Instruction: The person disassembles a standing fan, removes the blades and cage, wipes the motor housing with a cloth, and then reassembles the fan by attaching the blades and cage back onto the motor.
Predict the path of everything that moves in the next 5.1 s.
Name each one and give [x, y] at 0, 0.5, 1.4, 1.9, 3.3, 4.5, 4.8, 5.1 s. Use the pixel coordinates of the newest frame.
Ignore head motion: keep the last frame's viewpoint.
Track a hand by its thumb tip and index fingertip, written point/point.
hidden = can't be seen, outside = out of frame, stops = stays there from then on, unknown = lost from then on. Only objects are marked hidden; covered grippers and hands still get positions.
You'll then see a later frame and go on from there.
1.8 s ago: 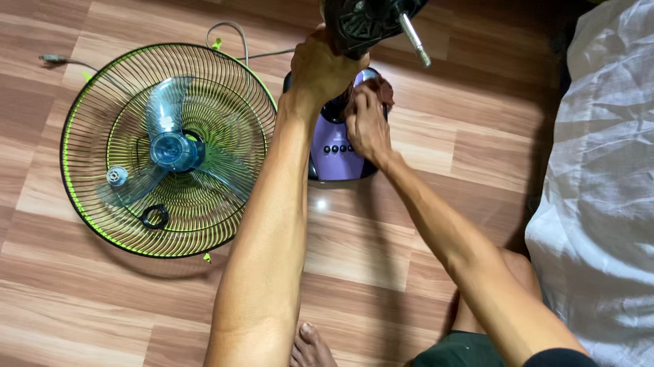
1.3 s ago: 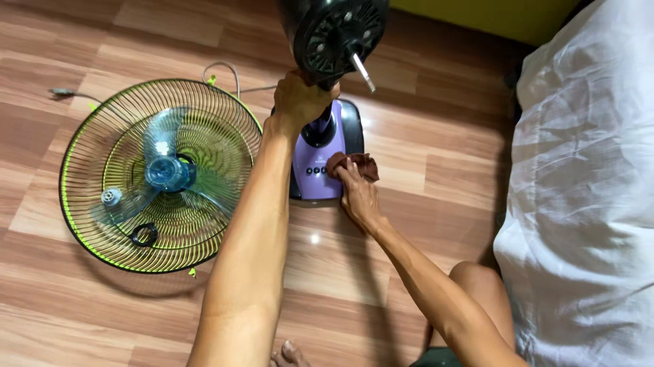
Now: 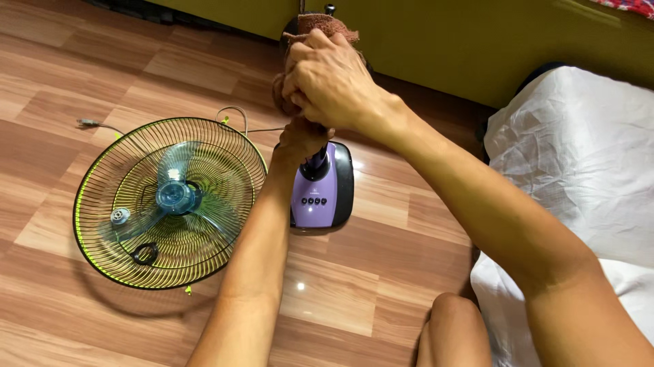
brown cloth: [317, 33] [367, 26] [390, 51] [352, 19] [309, 41] [304, 124] [305, 120] [311, 125]
black and purple fan stand with motor: [316, 153] [324, 146] [321, 134] [315, 136] [314, 138] [325, 130] stops
left hand: [334, 130]/[320, 138] [340, 132]/[318, 130] [256, 40]/[265, 62] [335, 37]/[291, 21] [253, 14]/[266, 35] [327, 27]/[320, 11] stops
right hand: [301, 100]/[298, 96] [301, 54]/[299, 53] [413, 28]/[397, 23] [360, 8]/[349, 41] [332, 101]/[311, 89] [318, 109]/[313, 116] [309, 100]/[301, 115] [318, 119]/[313, 128]

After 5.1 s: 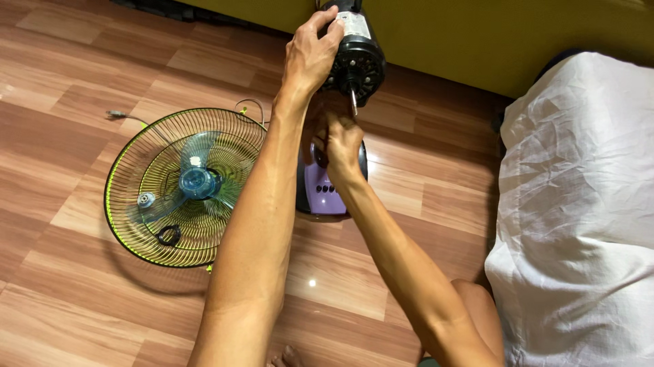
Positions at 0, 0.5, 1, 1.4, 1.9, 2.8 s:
brown cloth: [322, 114] [337, 128] [337, 138] [350, 140] [338, 146] [283, 132]
left hand: [340, 21]/[332, 4] [337, 20]/[328, 4] [341, 20]/[330, 33] [353, 34]/[342, 46] [348, 31]/[340, 30] [272, 109]/[278, 123]
right hand: [328, 108]/[324, 117] [362, 109]/[343, 110] [361, 115]/[357, 110] [361, 120]/[355, 119] [356, 132]/[355, 128] [304, 11]/[330, 24]

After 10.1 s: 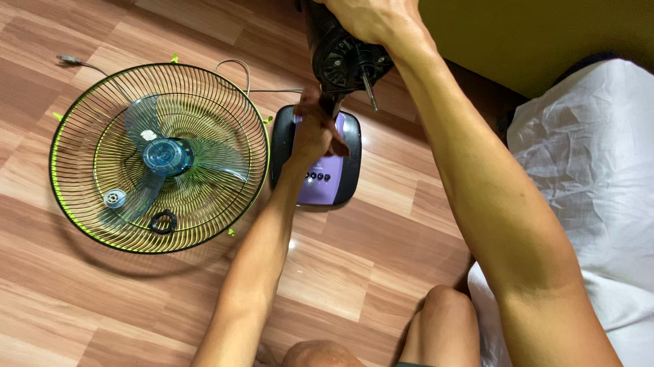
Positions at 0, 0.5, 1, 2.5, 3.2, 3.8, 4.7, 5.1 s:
brown cloth: [323, 120] [322, 106] outside [425, 171] [460, 140] [405, 110] [389, 50] [346, 136]
black and purple fan stand with motor: hidden [327, 108] [339, 121] [375, 114] [347, 126] [345, 124] [347, 117] [345, 116]
left hand: [325, 126]/[323, 112] [305, 89]/[308, 66] [354, 8]/[345, 20] [375, 159]/[392, 152] [385, 30]/outside [382, 39]/outside [381, 36]/outside [385, 34]/outside

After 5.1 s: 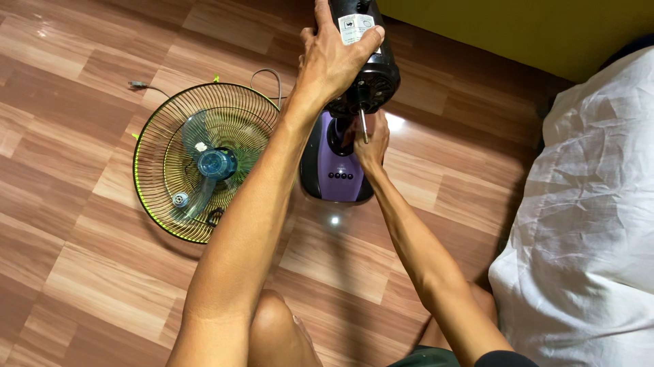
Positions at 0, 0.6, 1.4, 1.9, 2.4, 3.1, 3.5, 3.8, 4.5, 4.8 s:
brown cloth: [360, 127] [334, 168] [341, 160] [327, 202] [333, 192] stops
translucent blue fan blade: [214, 163] [214, 163] [214, 163] [214, 163] [214, 163] [208, 150] [129, 223] [141, 243] [129, 235] [129, 235]
black wire fan grille: [218, 163] [218, 163] [218, 163] [218, 163] [218, 163] [218, 163] [214, 161] [213, 161] [205, 153] [205, 153]
black ring nut: [215, 217] [215, 217] [215, 217] [215, 217] [215, 217] [215, 217] [215, 217] [215, 217] [218, 205] [239, 167]
black and purple fan stand with motor: [344, 115] [344, 112] [339, 115] [364, 97] stops
left hand: [379, 33]/outside [376, 26]/[322, 7] [374, 25]/outside [292, 81]/[297, 84] [223, 182]/[211, 175] [225, 173]/[200, 172] [158, 225]/[143, 243] [169, 238]/[159, 257] [165, 214]/[151, 224] [189, 207]/[182, 213]
right hand: [360, 127]/[363, 116] [349, 170]/[345, 164] [315, 172]/[322, 156] [345, 219]/[349, 215] [323, 180]/[329, 183] [295, 189]/[292, 184] [298, 178]/[295, 155] [294, 173]/[303, 148] [248, 203]/[238, 198] [262, 175]/[261, 166]

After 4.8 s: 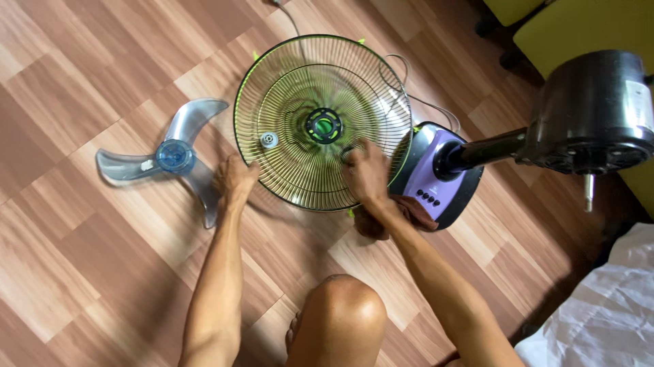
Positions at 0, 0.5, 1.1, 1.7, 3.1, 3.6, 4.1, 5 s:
black wire fan grille: [323, 125] [326, 128] [325, 123] [334, 114] outside [592, 235] [567, 205] [553, 158]
black ring nut: [349, 156] [365, 165] [295, 145] [425, 244] outside [557, 365] [494, 296] [481, 260]
pale blue blade cap: [269, 140] [269, 140] [286, 140] [419, 233] [419, 253] stops
left hand: [258, 160]/[245, 161] [261, 158]/[244, 160] [269, 166]/[268, 166] [255, 153]/[259, 150] outside [495, 205]/[491, 187] [515, 143]/[515, 132] [437, 106]/[403, 117]
right hand: [349, 169]/[352, 160] [379, 141]/[368, 150] [285, 149]/[293, 131] [408, 231]/[418, 227] outside/[612, 349] [536, 299]/[525, 283] [481, 253]/[465, 247] [465, 226]/[455, 223]

